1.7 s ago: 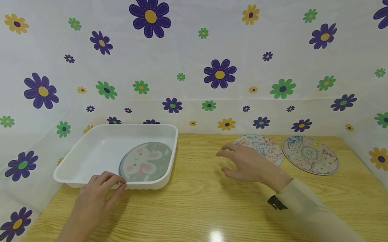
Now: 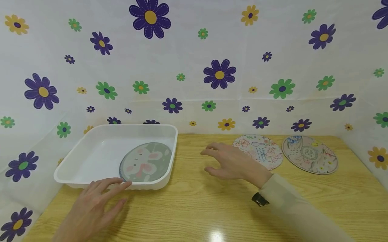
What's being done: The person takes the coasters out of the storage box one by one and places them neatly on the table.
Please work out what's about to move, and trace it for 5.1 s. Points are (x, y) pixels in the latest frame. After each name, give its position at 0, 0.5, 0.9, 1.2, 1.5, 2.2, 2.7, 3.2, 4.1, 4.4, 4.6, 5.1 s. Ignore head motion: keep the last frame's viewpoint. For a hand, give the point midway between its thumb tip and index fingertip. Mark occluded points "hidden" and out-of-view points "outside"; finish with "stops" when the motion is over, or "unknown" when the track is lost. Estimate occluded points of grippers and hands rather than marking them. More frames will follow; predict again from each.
green bunny coaster: (145, 163) (145, 163) (145, 163) (145, 163) (145, 163) (145, 163) (145, 163) (145, 163) (145, 163) (150, 163) (152, 163) (156, 164)
white plastic storage box: (119, 156) (119, 156) (119, 156) (119, 156) (119, 156) (119, 156) (119, 156) (119, 156) (120, 156) (125, 156) (126, 157) (131, 157)
left hand: (127, 188) (126, 189) (126, 188) (126, 188) (126, 188) (126, 188) (126, 188) (126, 188) (121, 181) (127, 181) (129, 182) (134, 182)
right hand: (197, 159) (195, 158) (188, 158) (184, 158) (179, 157) (167, 157) (158, 154) (155, 155) (150, 154) (154, 152) (156, 151) (162, 152)

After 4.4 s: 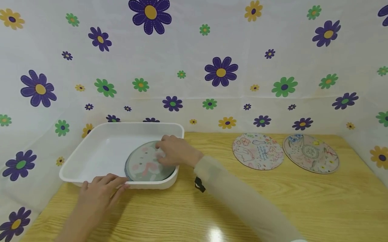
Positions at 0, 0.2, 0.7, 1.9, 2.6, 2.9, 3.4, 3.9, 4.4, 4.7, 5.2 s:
green bunny coaster: (150, 162) (152, 162) (156, 163) (156, 162) (152, 158) (157, 155) (171, 150) (177, 145) (188, 141) (193, 141) (203, 143)
left hand: (127, 180) (129, 181) (134, 181) (134, 181) (134, 181) (134, 181) (133, 181) (134, 180) (131, 178) (128, 178) (124, 177)
right hand: (154, 151) (156, 150) (162, 150) (164, 143) (156, 135) (166, 133) (185, 137) (195, 135) (206, 133) (212, 133) (220, 136)

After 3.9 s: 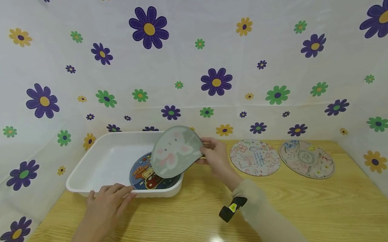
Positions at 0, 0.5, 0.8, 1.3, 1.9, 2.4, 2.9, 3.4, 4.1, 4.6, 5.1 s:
green bunny coaster: (176, 152) (186, 148) (191, 148) (201, 149) (204, 152) (204, 153) (205, 153) (204, 157) stops
white plastic storage box: (129, 164) (126, 163) (124, 162) (120, 162) stops
left hand: (133, 187) (130, 185) (128, 186) (124, 184) (121, 183) stops
right hand: (193, 142) (203, 140) (209, 140) (217, 143) (219, 145) (217, 146) (217, 146) (216, 146) (219, 147) stops

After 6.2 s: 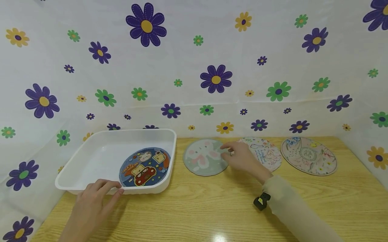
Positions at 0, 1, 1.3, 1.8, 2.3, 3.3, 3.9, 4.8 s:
left hand: (121, 184) (124, 191) stops
right hand: (213, 149) (195, 155) (189, 155) (179, 156) (171, 157) (156, 160) (153, 160) (152, 163)

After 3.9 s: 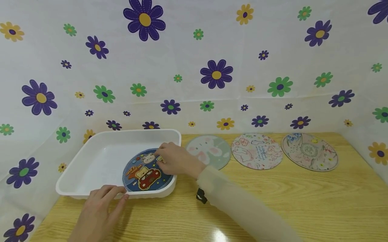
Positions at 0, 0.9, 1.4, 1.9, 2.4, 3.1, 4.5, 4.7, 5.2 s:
blue cartoon car coaster: (149, 170) (149, 170) (149, 169) (149, 169) (148, 169) (147, 169) (153, 164) (156, 163) (161, 162)
right hand: (153, 157) (152, 160) (152, 160) (153, 156) (154, 154) (151, 151) (165, 146) (169, 145) (174, 145)

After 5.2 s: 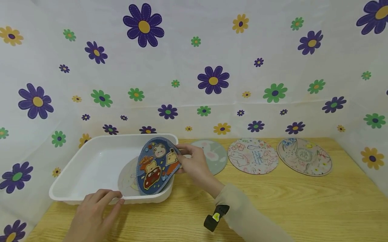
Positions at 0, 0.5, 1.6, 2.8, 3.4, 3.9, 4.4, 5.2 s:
blue cartoon car coaster: (158, 165) (164, 162) (173, 160) (183, 159) (189, 159) (196, 159) (206, 160) (216, 162)
right hand: (171, 149) (178, 147) (189, 147) (199, 148) (206, 149) (214, 149) (222, 150) (231, 152)

